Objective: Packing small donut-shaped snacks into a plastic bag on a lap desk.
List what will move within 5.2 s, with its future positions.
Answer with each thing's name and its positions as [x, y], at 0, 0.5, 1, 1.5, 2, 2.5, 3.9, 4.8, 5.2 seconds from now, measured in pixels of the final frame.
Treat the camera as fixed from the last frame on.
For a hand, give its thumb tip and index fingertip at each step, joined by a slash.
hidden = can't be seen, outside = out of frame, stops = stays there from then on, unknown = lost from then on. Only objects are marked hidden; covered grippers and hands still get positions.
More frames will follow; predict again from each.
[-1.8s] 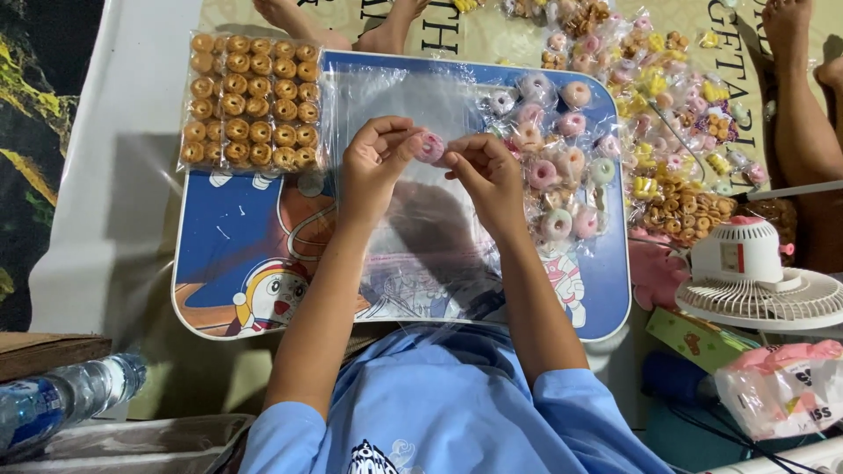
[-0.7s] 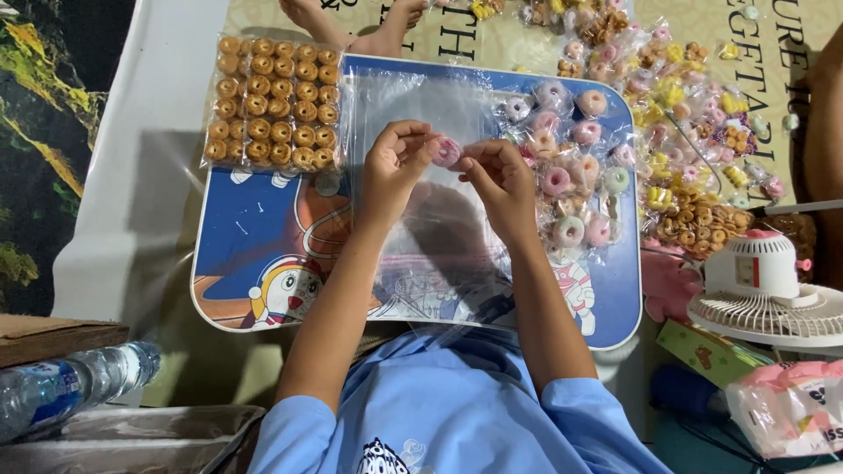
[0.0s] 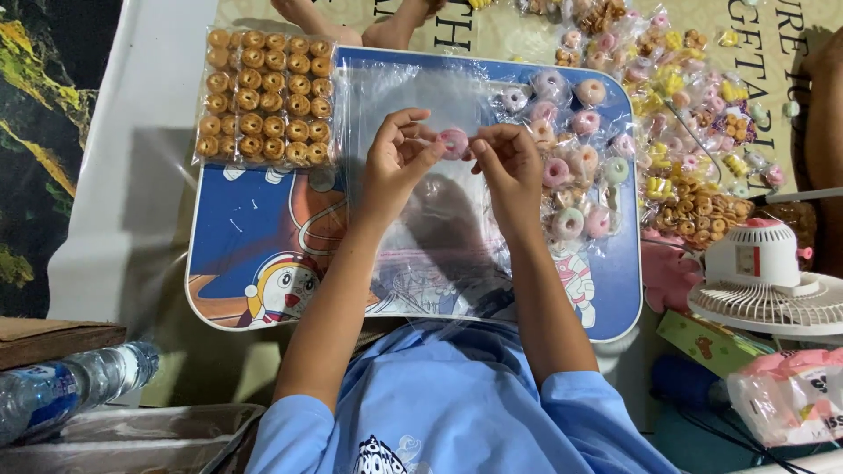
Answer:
pink wrapped donut snack: [452, 144] [454, 150] [451, 128] [452, 131] [444, 141] [440, 147] [438, 148] [468, 133] [474, 128]
left hand: [445, 144]/[427, 116] [433, 140]/[425, 139] [431, 138]/[422, 139] [427, 138]/[421, 133] [444, 149]/[434, 133] [449, 156]/[439, 140] [446, 148]/[439, 133] [420, 162]/[389, 106] [403, 231]/[392, 231]
right hand: [476, 140]/[481, 130] [482, 138]/[483, 132] [460, 151]/[471, 127] [467, 146]/[475, 130] [455, 152]/[461, 138] [459, 152]/[466, 138] [454, 154]/[463, 137] [490, 140]/[507, 110] [499, 137]/[514, 110]

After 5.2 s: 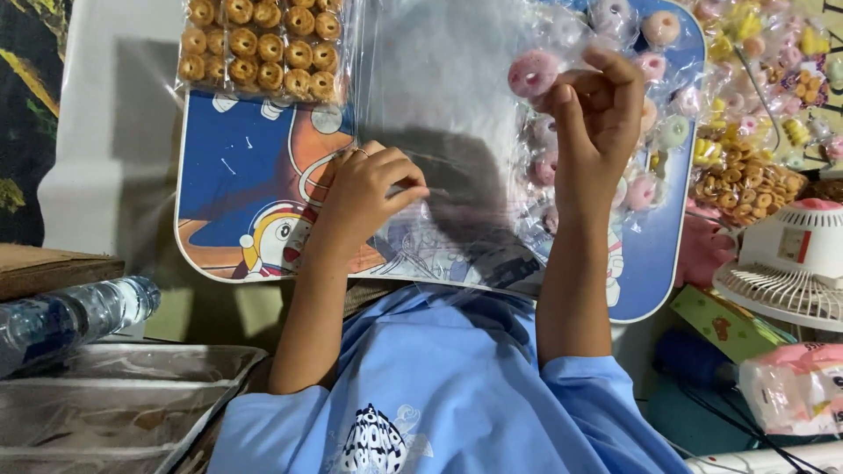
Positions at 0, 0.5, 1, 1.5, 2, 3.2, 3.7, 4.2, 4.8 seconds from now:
pink wrapped donut snack: [532, 75] [495, 95] [497, 137] [441, 217] [431, 189] [391, 44] [409, 38] [416, 16] [428, 19]
clear plastic bag: [439, 112] [442, 111] [451, 109] [439, 109] [441, 106] [443, 106] [452, 103] stops
left hand: [427, 191]/[414, 190] [413, 176]/[418, 170] [420, 174]/[423, 178] [423, 171]/[432, 171] [426, 170]/[440, 171] [431, 174]/[439, 161] [429, 178]/[432, 177] stops
right hand: [562, 90]/[590, 56] [532, 99]/[549, 60] [532, 120]/[526, 116] [466, 238]/[461, 192] [414, 283]/[413, 224] [399, 108]/[372, 70] [404, 101]/[396, 54] [405, 80]/[407, 25] [412, 75]/[412, 33]

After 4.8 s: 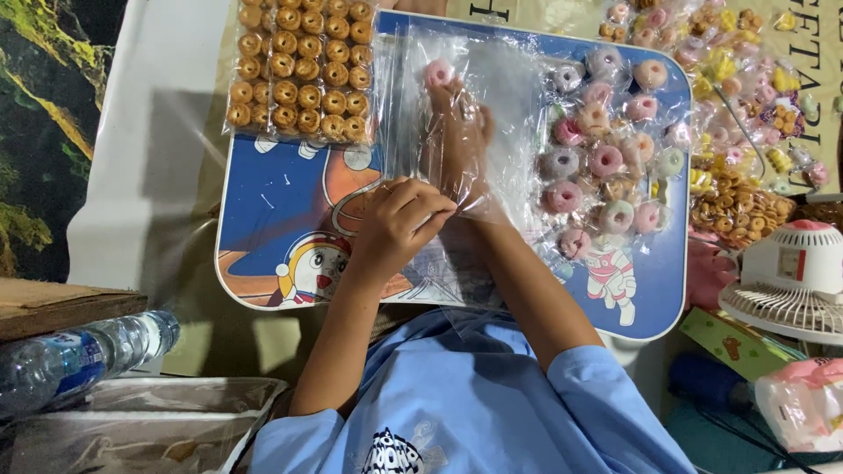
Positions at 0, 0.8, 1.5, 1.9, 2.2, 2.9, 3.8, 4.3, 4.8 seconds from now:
pink wrapped donut snack: [439, 74] [420, 61] hidden hidden hidden hidden hidden [426, 77] [426, 77]
lavender wrapped donut snack: [561, 162] [561, 162] [561, 162] [561, 162] [561, 162] [561, 162] [574, 137] [496, 107] [492, 130]
clear plastic bag: [466, 142] [463, 141] [469, 148] [468, 147] [469, 146] [470, 154] [477, 162] stops
left hand: [446, 210]/[449, 207] [447, 212]/[451, 211] [451, 89]/[457, 61] [449, 94]/[448, 58] [450, 94]/[452, 64] [455, 109]/[452, 73] [462, 119]/[481, 78] [488, 120]/[487, 94] [485, 116]/[478, 97]
right hand: [425, 119]/[426, 85] [422, 135]/[419, 86] [411, 145]/[413, 105] [410, 138]/[417, 98] [407, 144]/[412, 103] [588, 226]/[592, 197] [581, 148]/[591, 132] [515, 131]/[535, 99] [518, 121]/[525, 111]

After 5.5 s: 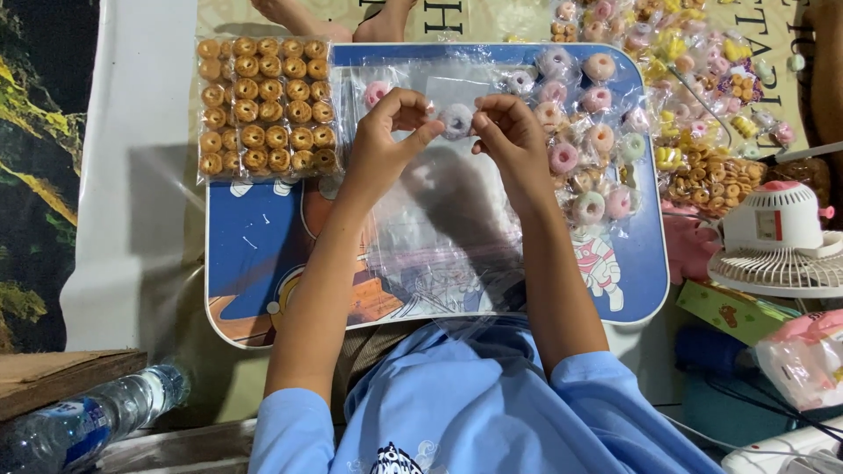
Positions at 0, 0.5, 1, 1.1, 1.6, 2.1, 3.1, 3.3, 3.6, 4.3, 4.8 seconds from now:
lavender wrapped donut snack: [456, 121] [452, 113] [451, 119] [453, 119] [447, 105] [447, 106] [450, 116] stops
left hand: [444, 126]/[427, 113] [448, 124]/[442, 106] [448, 132]/[439, 119] [448, 131]/[441, 117] [440, 123]/[431, 97] [450, 137]/[438, 104] [443, 132]/[444, 116] [448, 137]/[446, 120] [445, 129]/[441, 113] stops
right hand: [478, 116]/[481, 101] [469, 120]/[478, 99] [461, 129]/[484, 111] [462, 129]/[487, 111] [465, 127]/[479, 99] [469, 121]/[486, 101] [477, 115]/[490, 90] [472, 121]/[476, 107] [472, 118]/[477, 112] [476, 117]/[476, 110] [468, 120]/[474, 104]

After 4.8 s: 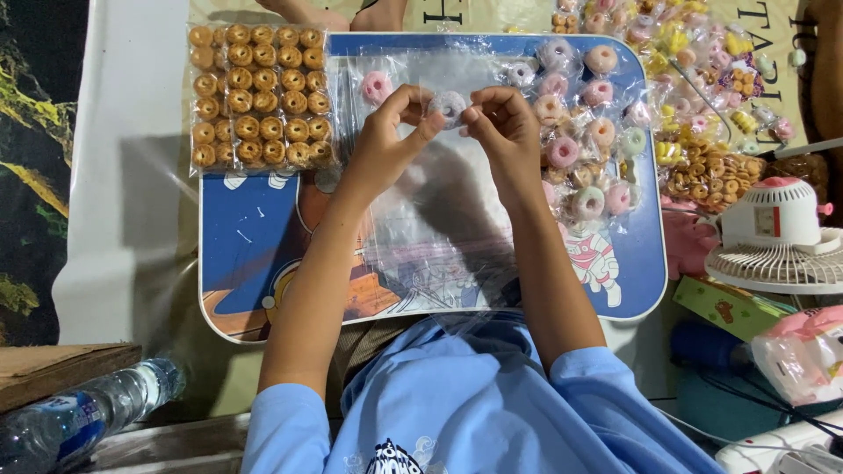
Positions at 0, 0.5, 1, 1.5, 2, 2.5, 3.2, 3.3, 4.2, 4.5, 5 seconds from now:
lavender wrapped donut snack: [448, 109] [444, 103] [453, 92] [456, 97] [442, 120] [442, 112] [590, 94] [580, 118] [429, 260] [422, 250] [413, 213]
clear plastic bag: [435, 158] [435, 158] [435, 158] [435, 158] [435, 158] [435, 158] [435, 158] [425, 154] [413, 149] stops
left hand: [445, 123]/[437, 108] [439, 119]/[433, 104] [435, 119]/[432, 95] [434, 121]/[431, 92] [435, 119]/[432, 108] [437, 118]/[427, 97] [424, 246]/[424, 213] [422, 252]/[415, 227] [409, 214]/[408, 216] [414, 216]/[414, 218] [418, 219]/[416, 221]
right hand: [468, 114]/[475, 98] [461, 118]/[472, 98] [471, 112]/[484, 91] [462, 120]/[477, 95] [464, 116]/[466, 110] [456, 123]/[464, 107] [586, 121]/[633, 83] [583, 148]/[626, 105] [446, 273]/[447, 250] [443, 284]/[443, 243] [428, 292]/[411, 256]

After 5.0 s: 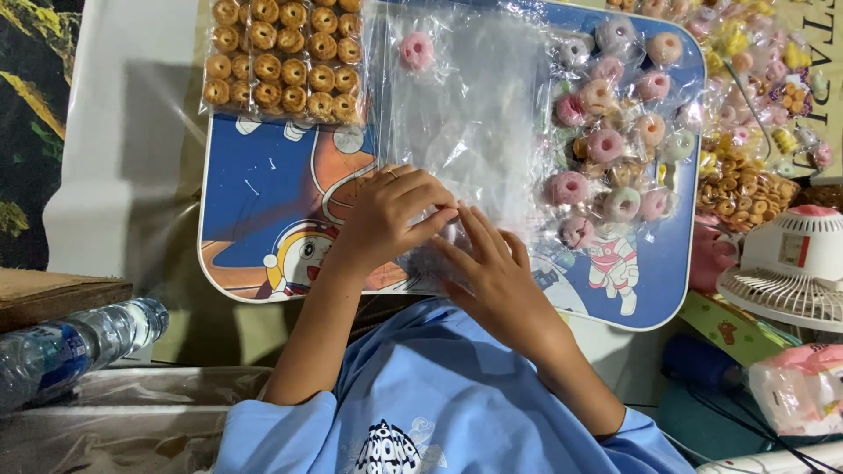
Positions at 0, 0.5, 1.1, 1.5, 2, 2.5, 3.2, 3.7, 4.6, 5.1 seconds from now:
pink wrapped donut snack: [416, 51] [416, 51] [416, 51] [416, 51] [416, 51] [398, 36] [425, 71] [430, 72] [427, 70] [430, 88]
lavender wrapped donut snack: [446, 197] [442, 161] [440, 125] [444, 94] [425, 65] [418, 46] [438, 61] [444, 61] [440, 62] [443, 81]
left hand: [454, 206]/[452, 208] [461, 203]/[456, 203] [464, 199]/[458, 200] [470, 205]/[463, 205] [467, 212]/[471, 208] [467, 207]/[466, 202] [463, 180]/[466, 131] [397, 57]/[395, 17] [384, 61]/[393, 25] [383, 63]/[396, 27]
right hand: [447, 282]/[435, 242] [438, 247]/[439, 190] [448, 202]/[449, 149] [448, 183]/[446, 118] [441, 134]/[433, 85] [411, 124]/[414, 69] [475, 156]/[443, 104] [433, 140]/[476, 75] [422, 125]/[466, 68] [435, 151]/[431, 139]

